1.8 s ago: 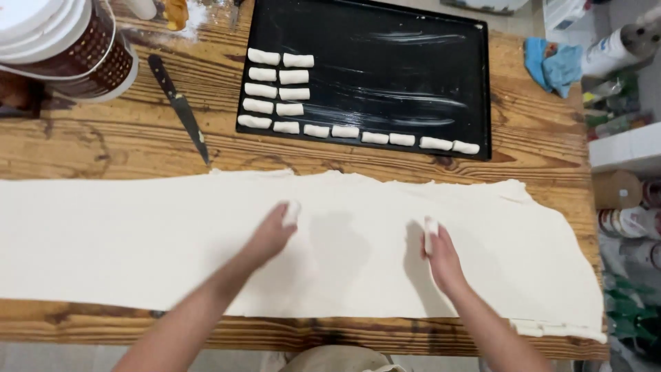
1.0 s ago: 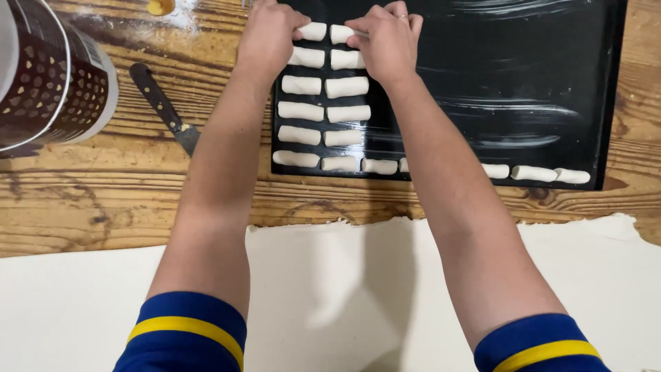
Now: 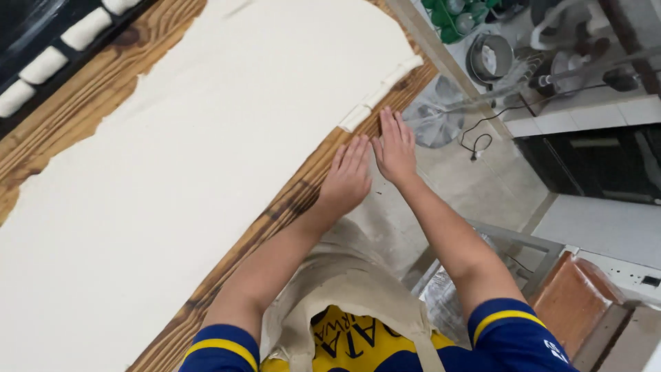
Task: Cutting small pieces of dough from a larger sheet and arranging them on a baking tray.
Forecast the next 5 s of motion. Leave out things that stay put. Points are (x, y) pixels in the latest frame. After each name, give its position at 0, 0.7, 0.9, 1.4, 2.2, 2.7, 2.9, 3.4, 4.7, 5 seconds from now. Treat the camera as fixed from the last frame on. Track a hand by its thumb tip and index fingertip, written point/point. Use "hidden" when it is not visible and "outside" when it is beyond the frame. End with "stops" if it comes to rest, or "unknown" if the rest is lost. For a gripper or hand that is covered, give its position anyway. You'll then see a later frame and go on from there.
small rolled dough piece: (355, 118) (316, 208) (318, 203) (166, 196) outside outside outside outside stops
small rolled dough piece: (377, 96) (348, 161) (346, 162) (230, 136) outside outside outside outside stops
small rolled dough piece: (396, 76) (396, 76) (396, 76) (396, 76) (396, 76) hidden hidden hidden hidden (354, 128)
small rolled dough piece: (412, 63) (412, 63) (412, 63) (412, 63) (412, 63) hidden hidden hidden (378, 110) (369, 119)
left hand: (371, 172)/(371, 143) (310, 215)/(314, 198) (318, 204)/(317, 188) (319, 180)/(310, 155) outside outside outside outside (362, 165)/(345, 143) (355, 145)/(347, 124)
right hand: (375, 137)/(382, 111) (353, 161)/(343, 151) (340, 165)/(339, 154) (319, 136)/(317, 107) outside outside outside (83, 198)/(63, 200) (370, 123)/(366, 106) (366, 135)/(356, 116)

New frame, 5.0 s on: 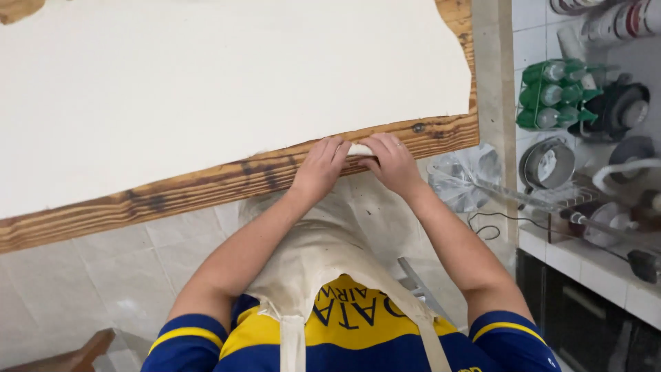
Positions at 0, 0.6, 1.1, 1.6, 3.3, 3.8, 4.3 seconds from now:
small rolled dough piece: (352, 150) hidden hidden (255, 184) hidden outside outside
small rolled dough piece: (368, 151) (368, 148) (372, 148) (375, 148) hidden outside outside
left hand: (346, 164)/(348, 142) (311, 169)/(314, 155) (347, 141)/(352, 110) (259, 186)/(262, 188) outside outside outside
right hand: (357, 162)/(360, 141) (364, 149)/(366, 136) (348, 121)/(363, 86) (376, 151)/(379, 140) outside (152, 145)/(151, 132) (172, 200)/(182, 180)

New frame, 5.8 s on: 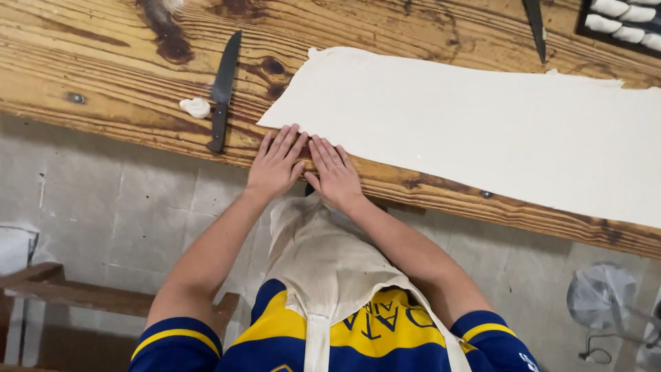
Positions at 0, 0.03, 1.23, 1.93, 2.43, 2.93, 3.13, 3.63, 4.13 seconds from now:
long dough sheet: (568, 142) (568, 142) (581, 168) (556, 172) (558, 164) (573, 166) (566, 160) (550, 157) (544, 148)
left hand: (305, 165)/(307, 136) (306, 163)/(307, 132) (339, 151)/(348, 120) (375, 163)/(386, 136) (409, 187)/(426, 162) (436, 182)/(452, 156) (447, 190)/(463, 164) (464, 192)/(479, 166) (492, 206)/(511, 182)
right hand: (305, 175)/(310, 144) (304, 172)/(310, 141) (372, 123)/(390, 100) (417, 133)/(441, 112) (430, 165)/(447, 139) (474, 152)/(495, 133) (460, 179)/(472, 156) (510, 164)/(524, 143) (528, 180)/(546, 159)

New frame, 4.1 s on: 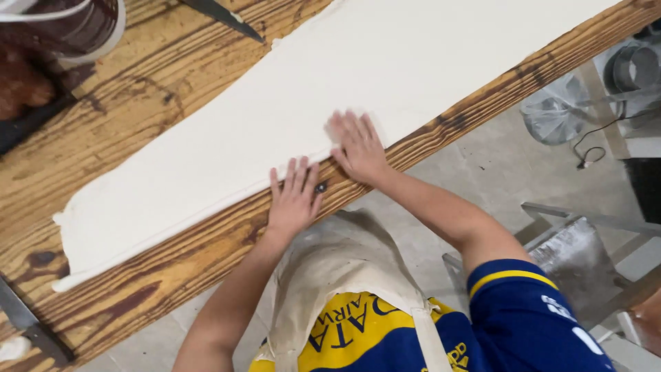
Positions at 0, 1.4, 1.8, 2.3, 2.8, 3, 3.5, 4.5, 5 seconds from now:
long dough sheet: (356, 77) (359, 69) (357, 66) (359, 74) (358, 65) (359, 66) (368, 50) (438, 11) outside
left hand: (323, 196)/(318, 164) (387, 157)/(381, 127) (403, 146)/(401, 116) (419, 130)/(414, 100) (444, 118)/(446, 86) (452, 105)/(445, 75) (482, 100)/(488, 68) (528, 61)/(519, 31) (563, 45)/(556, 15)
right hand: (329, 151)/(329, 120) (386, 144)/(376, 116) (403, 137)/(394, 108) (432, 65)/(435, 35) (449, 113)/(436, 87) (456, 56)/(453, 23) (488, 71)/(480, 45) outside (577, 32)/(567, 6)

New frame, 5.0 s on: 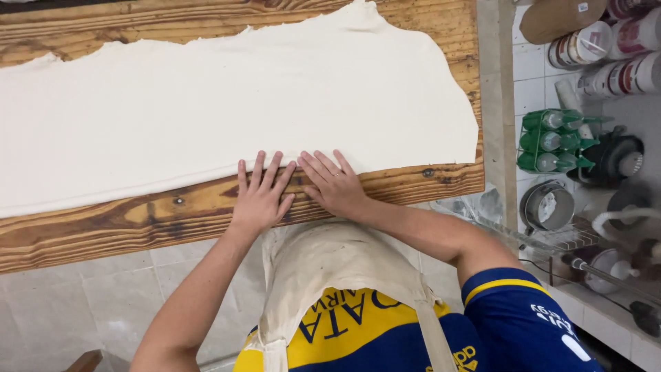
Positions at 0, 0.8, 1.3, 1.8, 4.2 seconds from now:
long dough sheet: (114, 122) (157, 119) (172, 113) (169, 112) (71, 167)
left hand: (295, 197)/(295, 164) (344, 175)/(344, 140) (368, 171)/(373, 132) (394, 176)/(411, 147) (169, 267)/(180, 253)
right hand: (303, 191)/(299, 161) (370, 142)/(377, 110) (422, 118)/(439, 89) (433, 158)/(436, 128) (377, 268)/(380, 271)

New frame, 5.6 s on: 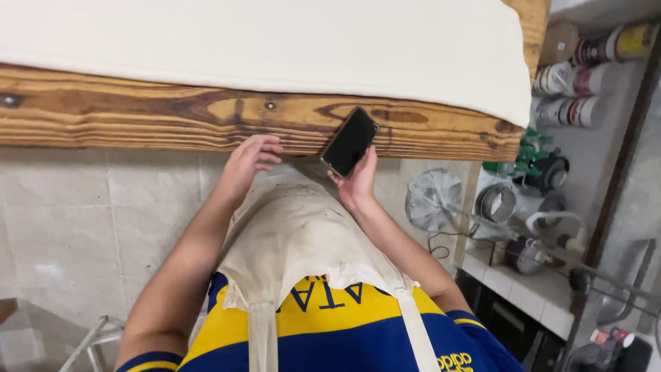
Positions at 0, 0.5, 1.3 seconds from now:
smartphone: (349, 142) (339, 125) (339, 125)
left hand: (259, 140)/(278, 138) (78, 102)/(79, 71) outside
right hand: (371, 143)/(352, 139) (433, 140)/(427, 125) (473, 125)/(452, 80)

